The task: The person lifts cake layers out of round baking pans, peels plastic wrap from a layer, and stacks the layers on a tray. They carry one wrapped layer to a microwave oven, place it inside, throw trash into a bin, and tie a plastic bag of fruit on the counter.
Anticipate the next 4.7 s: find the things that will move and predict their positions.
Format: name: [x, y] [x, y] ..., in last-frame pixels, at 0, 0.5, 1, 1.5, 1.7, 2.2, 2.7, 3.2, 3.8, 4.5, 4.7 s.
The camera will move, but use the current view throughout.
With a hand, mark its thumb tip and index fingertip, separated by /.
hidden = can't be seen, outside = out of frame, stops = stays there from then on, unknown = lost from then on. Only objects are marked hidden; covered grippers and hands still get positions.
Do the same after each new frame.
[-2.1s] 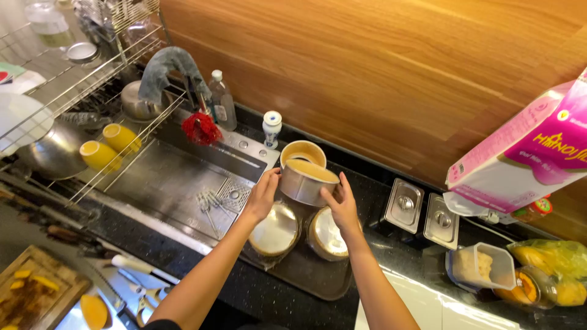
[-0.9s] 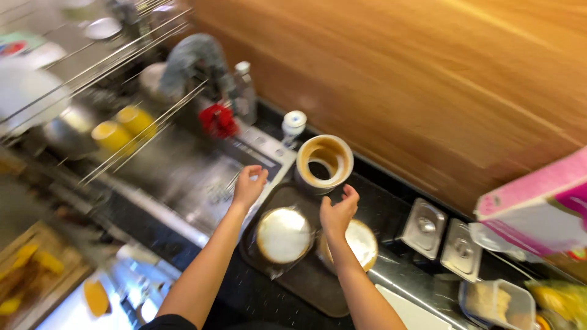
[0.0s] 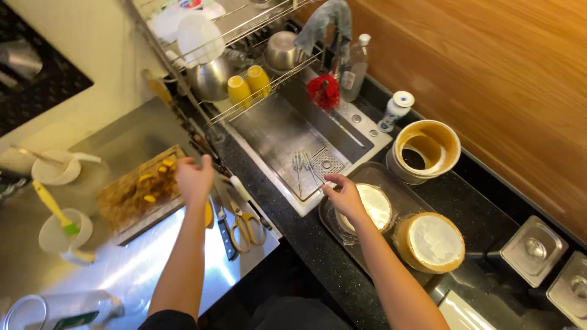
long cake knife with wooden handle: hidden hidden [204, 100] [491, 206] [465, 225] [411, 249] [409, 250] [396, 255] stops
left hand: [208, 156]/[192, 159] [192, 126]/[178, 135] [160, 118]/[168, 132] [359, 273]/[364, 289] [387, 297]/[383, 305] [384, 245]/[383, 224] [391, 304]/[407, 281] [354, 221]/[347, 202] [355, 224]/[347, 198] [358, 231]/[348, 201] [359, 233]/[348, 200]
right hand: [323, 188]/[326, 179] [339, 203]/[338, 196] [287, 225]/[277, 215] [387, 252]/[369, 257] [410, 278]/[402, 291] [395, 299]/[383, 311] [393, 305]/[385, 316] [378, 302]/[371, 317] stops

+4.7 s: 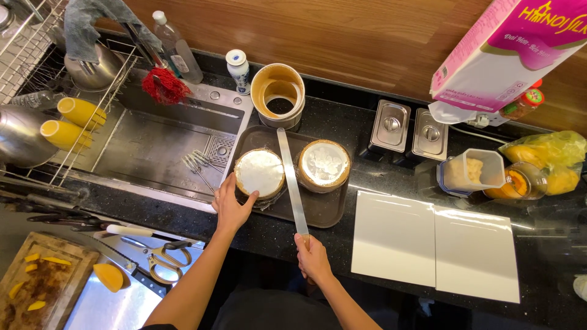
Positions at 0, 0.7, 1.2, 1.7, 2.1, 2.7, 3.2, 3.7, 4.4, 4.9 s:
long cake knife with wooden handle: [293, 191] [292, 190] [283, 191] [275, 199] [274, 199] [288, 192] [300, 198] [308, 211] [309, 204] [315, 202]
round metal pan base disc: [260, 171] [260, 171] [260, 171] [260, 171] [252, 173] [245, 157] [257, 123] [266, 98] [273, 98] [272, 101]
left hand: [257, 194]/[232, 174] [259, 195]/[233, 175] [259, 196]/[232, 176] [260, 195]/[231, 179] [257, 201]/[241, 176] [233, 172]/[235, 159] [240, 112]/[244, 118] [253, 92]/[245, 92] [255, 94]/[249, 92] [259, 99]/[255, 90]
right hand: [297, 235]/[299, 249] [289, 236]/[292, 251] [270, 237]/[269, 248] [270, 230]/[263, 244] [269, 231]/[266, 246] [283, 237]/[283, 250] [294, 250]/[291, 259] [300, 264]/[300, 267] [298, 259]/[297, 263] [302, 255]/[299, 260]

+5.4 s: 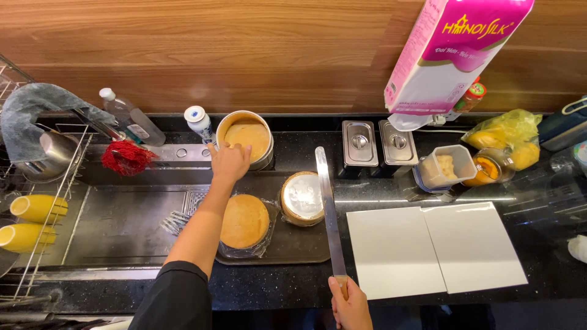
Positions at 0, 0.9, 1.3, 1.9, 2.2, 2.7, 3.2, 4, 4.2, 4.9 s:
long cake knife with wooden handle: [331, 223] [338, 205] [336, 204] [334, 204] [336, 203] [336, 203] [334, 202] [325, 204] [323, 204] [316, 213]
left hand: [248, 147]/[238, 153] [293, 212]/[278, 189] [300, 221]/[279, 197] [299, 221]/[280, 198] [299, 223]/[280, 200] [300, 223]/[281, 200] [300, 225]/[281, 200] [293, 234]/[285, 200] [291, 234]/[285, 200] [298, 229]/[284, 199]
right hand: [330, 278]/[329, 286] [345, 240]/[346, 253] [341, 239]/[343, 253] [340, 239]/[342, 253] [341, 239]/[343, 252] [339, 238]/[342, 252] [339, 237]/[341, 250] [316, 237]/[316, 250] [316, 234]/[314, 248] [319, 237]/[319, 252]

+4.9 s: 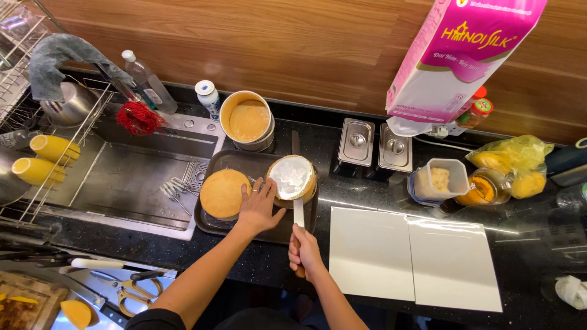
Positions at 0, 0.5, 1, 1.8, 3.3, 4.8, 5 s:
long cake knife with wooden handle: [298, 202] [304, 206] [323, 209] [312, 200] [328, 206] [322, 207] [322, 207]
round metal pan base disc: [291, 177] [290, 171] [280, 167] [248, 119] [241, 119] stops
left hand: [279, 214]/[271, 183] [281, 194]/[284, 187] [269, 173]/[270, 168] [229, 118]/[226, 117] [300, 195]/[300, 181] [301, 196]/[307, 189] [300, 196]/[305, 191]
right hand: [297, 224]/[293, 239] [300, 233]/[302, 249] [322, 247]/[324, 263] [313, 246]/[315, 260] [325, 251]/[323, 262] stops

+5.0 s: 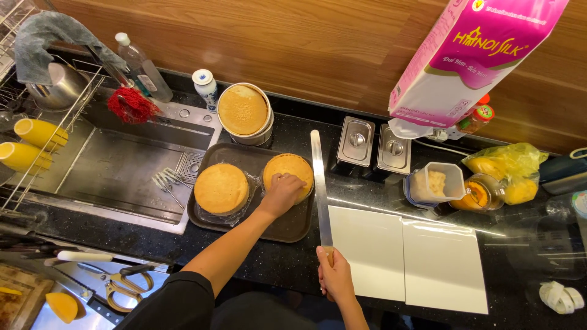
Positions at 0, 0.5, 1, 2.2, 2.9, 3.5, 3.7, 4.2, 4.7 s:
long cake knife with wooden handle: [322, 204] [321, 205] [319, 207] [302, 189] [267, 184] [267, 178] [279, 183] [295, 192] [294, 187]
left hand: [301, 191]/[305, 186] [303, 193]/[306, 188] [305, 192]/[306, 187] [246, 128]/[242, 121] [255, 159]/[258, 161] [257, 180]/[259, 184] [239, 144]/[238, 148] [236, 123]/[224, 109] [216, 115]/[211, 117]
right hand: [319, 248]/[318, 259] [318, 250]/[316, 259] [316, 250]/[314, 260] [302, 235]/[304, 248] [276, 233]/[277, 243] [272, 227]/[276, 238] [283, 234]/[287, 244] [299, 241]/[300, 250] [303, 237]/[304, 243]

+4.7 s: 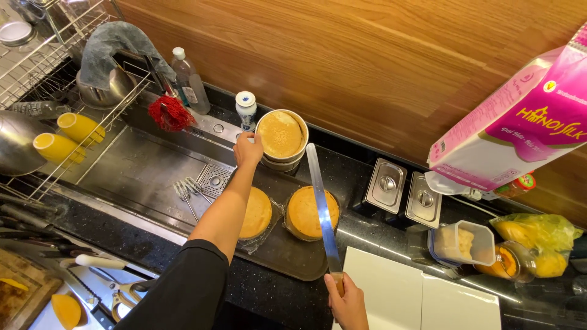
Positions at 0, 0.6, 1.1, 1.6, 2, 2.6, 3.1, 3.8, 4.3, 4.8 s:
long cake knife with wooden handle: [326, 222] [330, 212] [324, 164] [266, 131] [266, 128] [262, 129] [262, 127] [246, 119] [256, 121] [257, 125]
left hand: [259, 135]/[253, 136] [262, 147]/[256, 150] [268, 147]/[259, 154] [270, 153]/[263, 159] [267, 147]/[259, 153] [268, 146]/[266, 158] [266, 141]/[261, 154] [263, 142]/[258, 150] [262, 140]/[256, 152] [215, 171]/[210, 183]
right hand: [328, 276]/[327, 283] [338, 267]/[339, 272] [347, 208]/[356, 208] [309, 151]/[321, 142] [309, 145]/[320, 135] [314, 145]/[314, 133] [316, 146]/[315, 130] [300, 136]/[297, 124] [312, 137]/[317, 124] [330, 232]/[330, 232]

